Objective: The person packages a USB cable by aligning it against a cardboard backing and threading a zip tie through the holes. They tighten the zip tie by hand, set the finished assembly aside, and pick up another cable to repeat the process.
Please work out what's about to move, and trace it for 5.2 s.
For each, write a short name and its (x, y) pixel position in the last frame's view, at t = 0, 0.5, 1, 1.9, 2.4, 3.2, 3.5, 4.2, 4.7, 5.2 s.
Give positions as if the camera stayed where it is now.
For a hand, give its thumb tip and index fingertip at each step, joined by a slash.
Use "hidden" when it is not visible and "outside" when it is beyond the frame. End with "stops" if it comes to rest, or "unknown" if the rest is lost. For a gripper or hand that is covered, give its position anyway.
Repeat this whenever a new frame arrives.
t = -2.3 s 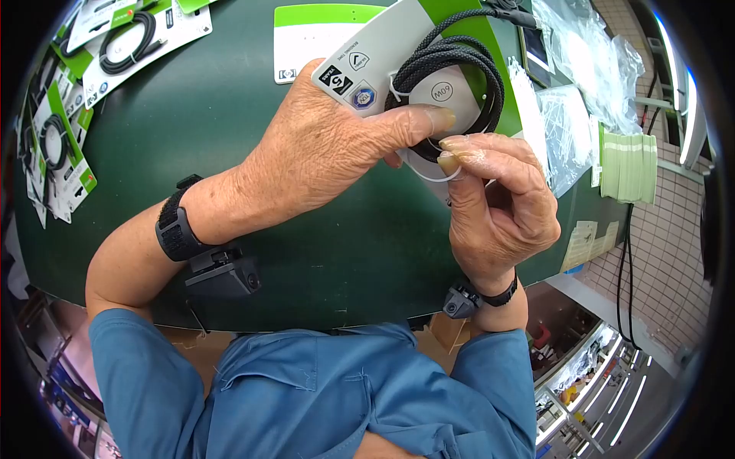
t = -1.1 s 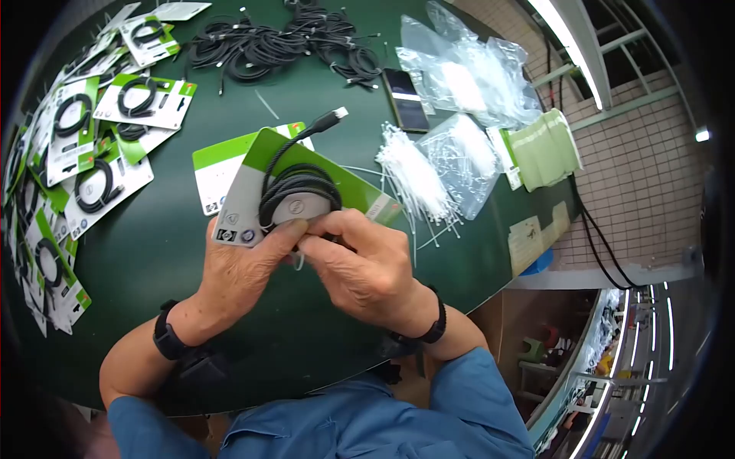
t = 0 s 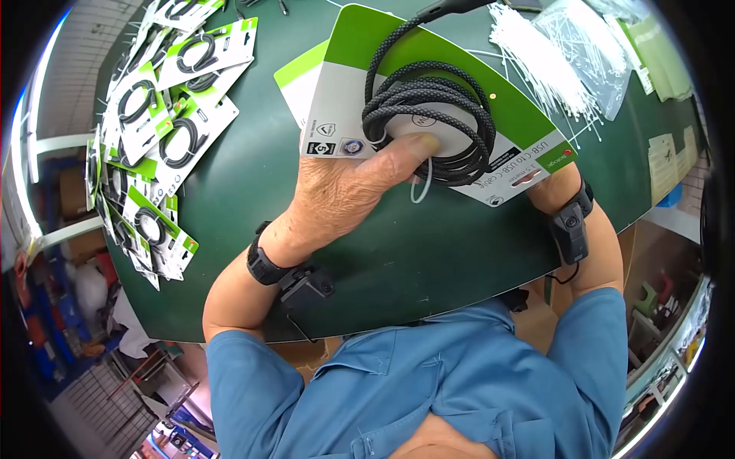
green and white backing card: (434, 109) (431, 112) (407, 178) (397, 89) (410, 98) (411, 118) (403, 118) (402, 111) stops
coiled black USB cable: (428, 120) (419, 114) (429, 240) (376, 71) (396, 85) (394, 125) (387, 123) (400, 120) (402, 117) (407, 118)
white zip tie: (421, 186) (421, 161) (428, 133) (411, 128) (403, 126) (399, 149) (390, 149) (394, 138) (398, 136) hidden
left hand: (431, 143)/(410, 102) (427, 135)/(410, 105) (413, 164)/(407, 142) (372, 90)/(378, 75) (292, 51)/(300, 37) (366, 125)/(376, 71) (356, 121)/(376, 74) (368, 122)/(388, 86) (373, 129)/(380, 106) (390, 134)/(388, 112)
right hand: (474, 96)/(440, 90) (469, 89)/(435, 88) (444, 101)/(447, 110) (458, 68)/(443, 46) (464, 71)/(444, 48) (450, 111)/(430, 79) (445, 102)/(428, 66) (425, 114)/(439, 92) (422, 119)/(435, 95) (422, 125)/(439, 104)

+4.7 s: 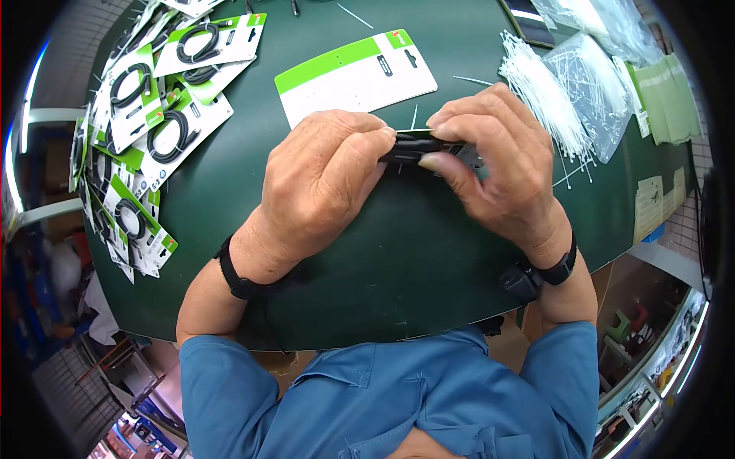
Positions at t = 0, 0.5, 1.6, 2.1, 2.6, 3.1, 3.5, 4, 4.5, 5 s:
green and white backing card: (408, 142) (413, 145) (412, 142) (416, 144) (421, 133) (424, 135) (443, 152) (450, 182) (456, 187) (459, 198)
coiled black USB cable: (408, 149) (413, 151) (415, 153) (418, 154) (419, 145) (421, 146) (428, 166) (437, 191) (444, 197) (450, 211)
white zip tie: (401, 168) hidden (407, 167) (408, 169) (410, 164) (408, 168) (424, 129) (431, 153) (445, 157) (453, 170)
white zip tie: (474, 80) (474, 80) (474, 80) (474, 80) (474, 80) (474, 80) (474, 80) (478, 81) (528, 66) (548, 56)
left hand: (375, 155)/(388, 136) (392, 164)/(396, 144) (386, 158)/(389, 146) (381, 159)/(392, 146) (388, 146)/(397, 131) (388, 149)/(397, 135) (390, 166)/(399, 151) (401, 192)/(410, 176) (406, 196)/(419, 183) (411, 208)/(425, 194)
right hand: (427, 153)/(447, 132) (426, 158)/(448, 142) (426, 160)/(461, 156) (443, 156)/(469, 157) (442, 149)/(458, 140) (441, 151)/(455, 139) (518, 88)/(519, 79) (493, 84)/(505, 86) (530, 71)/(531, 58) (547, 58)/(544, 56)

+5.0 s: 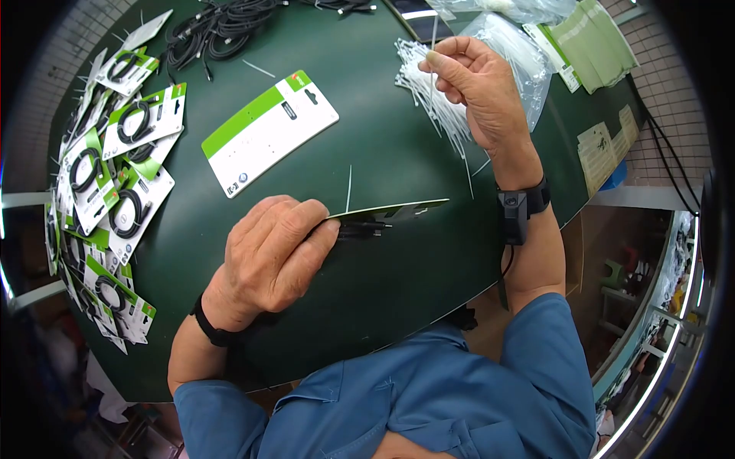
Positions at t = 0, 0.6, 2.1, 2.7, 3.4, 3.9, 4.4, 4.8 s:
green and white backing card: (362, 216) (359, 218) (351, 211) (351, 205) (353, 207) (356, 209) stops
coiled black USB cable: (356, 229) (352, 230) (345, 221) (345, 218) (346, 220) (346, 221) (349, 223) (350, 226)
white zip tie: (349, 193) (343, 194) (332, 189) (334, 227) (334, 229) hidden hidden hidden
white zip tie: (433, 52) (387, 106) (361, 124) (337, 139) (330, 157) (338, 197) (344, 236) (354, 223)
left hand: (323, 236)/(326, 222) (319, 241)/(321, 223) (315, 226)/(315, 213) (318, 222)/(317, 213) (319, 224)/(320, 212) (318, 221)/(317, 213) (316, 217)/(313, 221) (318, 221)/(319, 218)
right hand: (429, 55)/(428, 53) (388, 94)/(379, 86) (356, 113)/(350, 117) (330, 138)/(332, 135) (322, 163)/(324, 160) (332, 173)/(331, 171) (337, 186)/(333, 181) (329, 197)/(328, 190)

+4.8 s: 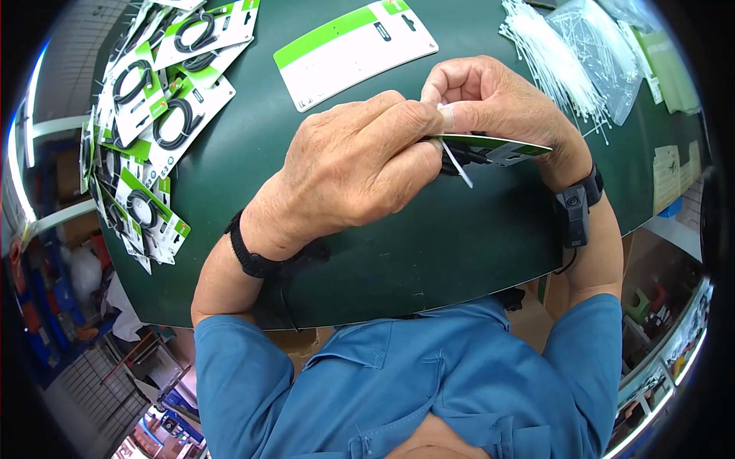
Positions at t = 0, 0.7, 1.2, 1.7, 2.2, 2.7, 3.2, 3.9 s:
green and white backing card: (457, 147) (435, 157) (428, 159) (428, 160) (431, 163) (436, 170) stops
coiled black USB cable: (450, 161) (426, 162) (424, 160) (426, 160) (428, 163) (432, 169) stops
white zip tie: hidden (431, 189) (432, 190) (436, 191) (439, 193) (443, 200) stops
white zip tie: (452, 158) (433, 78) (430, 92) (427, 90) (422, 92) (417, 102) (422, 97) (411, 98)
left hand: (411, 148)/(418, 141) (403, 140)/(406, 121) (398, 135)/(400, 120) (401, 137)/(402, 124) (401, 138)/(410, 123) (414, 145)/(414, 133) (410, 148)/(417, 134) (417, 147)/(417, 135)
right hand: (431, 122)/(427, 116) (450, 100)/(441, 84) (424, 107)/(429, 103) (422, 101)/(428, 95) (418, 103)/(426, 97) (400, 84)/(412, 83) (424, 95)/(439, 88) (419, 101)/(429, 90)

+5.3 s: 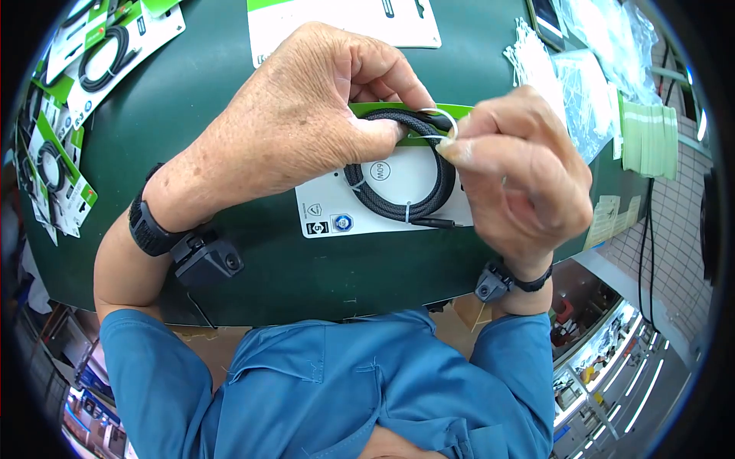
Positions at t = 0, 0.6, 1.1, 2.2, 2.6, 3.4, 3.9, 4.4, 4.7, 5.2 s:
green and white backing card: (402, 170) (400, 173) (397, 173) (435, 169) (440, 176) (436, 184) (429, 178) (444, 198) (442, 194) (436, 177)
coiled black USB cable: (400, 166) (397, 170) (394, 170) (411, 170) (412, 176) (409, 183) (402, 177) (418, 204) (412, 194) (410, 179)
white zip tie: (408, 212) (406, 219) (403, 219) (422, 226) (424, 228) (419, 234) (411, 228) (424, 243) (422, 225) (412, 205)
white zip tie: (448, 129) (439, 146) (426, 135) (410, 130) (398, 130) (412, 139) (411, 134) (422, 167) (413, 153) (413, 146)
left hand: (389, 134)/(413, 115) (386, 133)/(421, 116) (381, 133)/(415, 118) (368, 122)/(434, 104) (372, 130)/(419, 111) (368, 131)/(410, 114) (368, 131)/(405, 114) (410, 179)/(467, 137) (418, 190)/(450, 150) (395, 157)/(444, 133)
right hand: (444, 145)/(458, 142) (426, 175)/(457, 194) (418, 163)/(439, 171) (471, 133)/(421, 97) (442, 147)/(437, 127) (427, 175)/(451, 136) (423, 170)/(443, 132) (413, 123)/(439, 110) (424, 100)/(438, 102) (439, 97)/(440, 96)

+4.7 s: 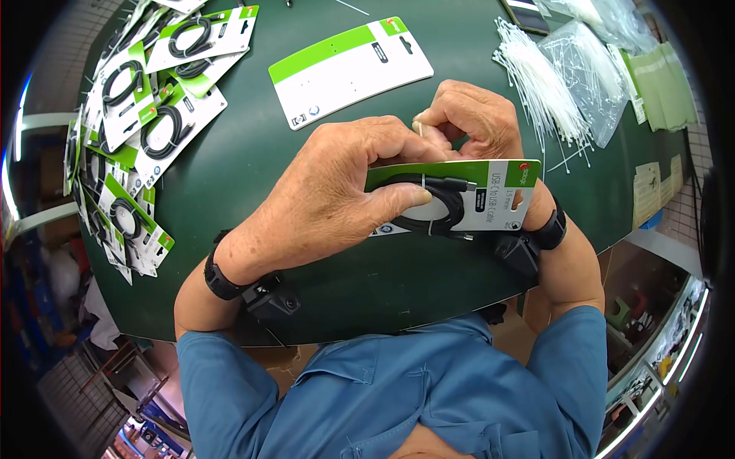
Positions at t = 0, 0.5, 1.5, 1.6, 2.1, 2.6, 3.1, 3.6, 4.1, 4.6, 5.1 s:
green and white backing card: (442, 199) (438, 187) (423, 176) (424, 175) (424, 176) (418, 112) (407, 122) (418, 129) (410, 135) (404, 110) (347, 96)
coiled black USB cable: (418, 204) (418, 193) (408, 178) (411, 177) (409, 183) (426, 128) (412, 124) (421, 131) (409, 141) (409, 128) (354, 103)
white zip tie: (431, 227) (423, 213) (422, 207) (424, 208) (416, 211) (399, 164) hidden hidden hidden (366, 147) hidden
white zip tie: (423, 172) (425, 167) (415, 148) (417, 149) (419, 155) (467, 113) (450, 127) (462, 143) (452, 152) (451, 139) hidden
left hand: (422, 200)/(441, 162) (405, 179)/(433, 150) (397, 156)/(408, 133) (397, 157)/(410, 137) (399, 162)/(414, 122) (390, 112)/(356, 19) (399, 110)/(373, 65) (408, 106)/(400, 77) (398, 132)/(394, 96) (381, 106)/(376, 76) (310, 94)/(315, 73)
right hand: (421, 127)/(431, 126) (435, 120)/(436, 120) (455, 151)/(461, 126) (458, 147)/(464, 127) (470, 147)/(468, 112) (451, 134)/(454, 83) (445, 112)/(448, 96) (451, 117)/(443, 92) (438, 131)/(438, 105) (498, 76)/(495, 69) (512, 71)/(515, 69)

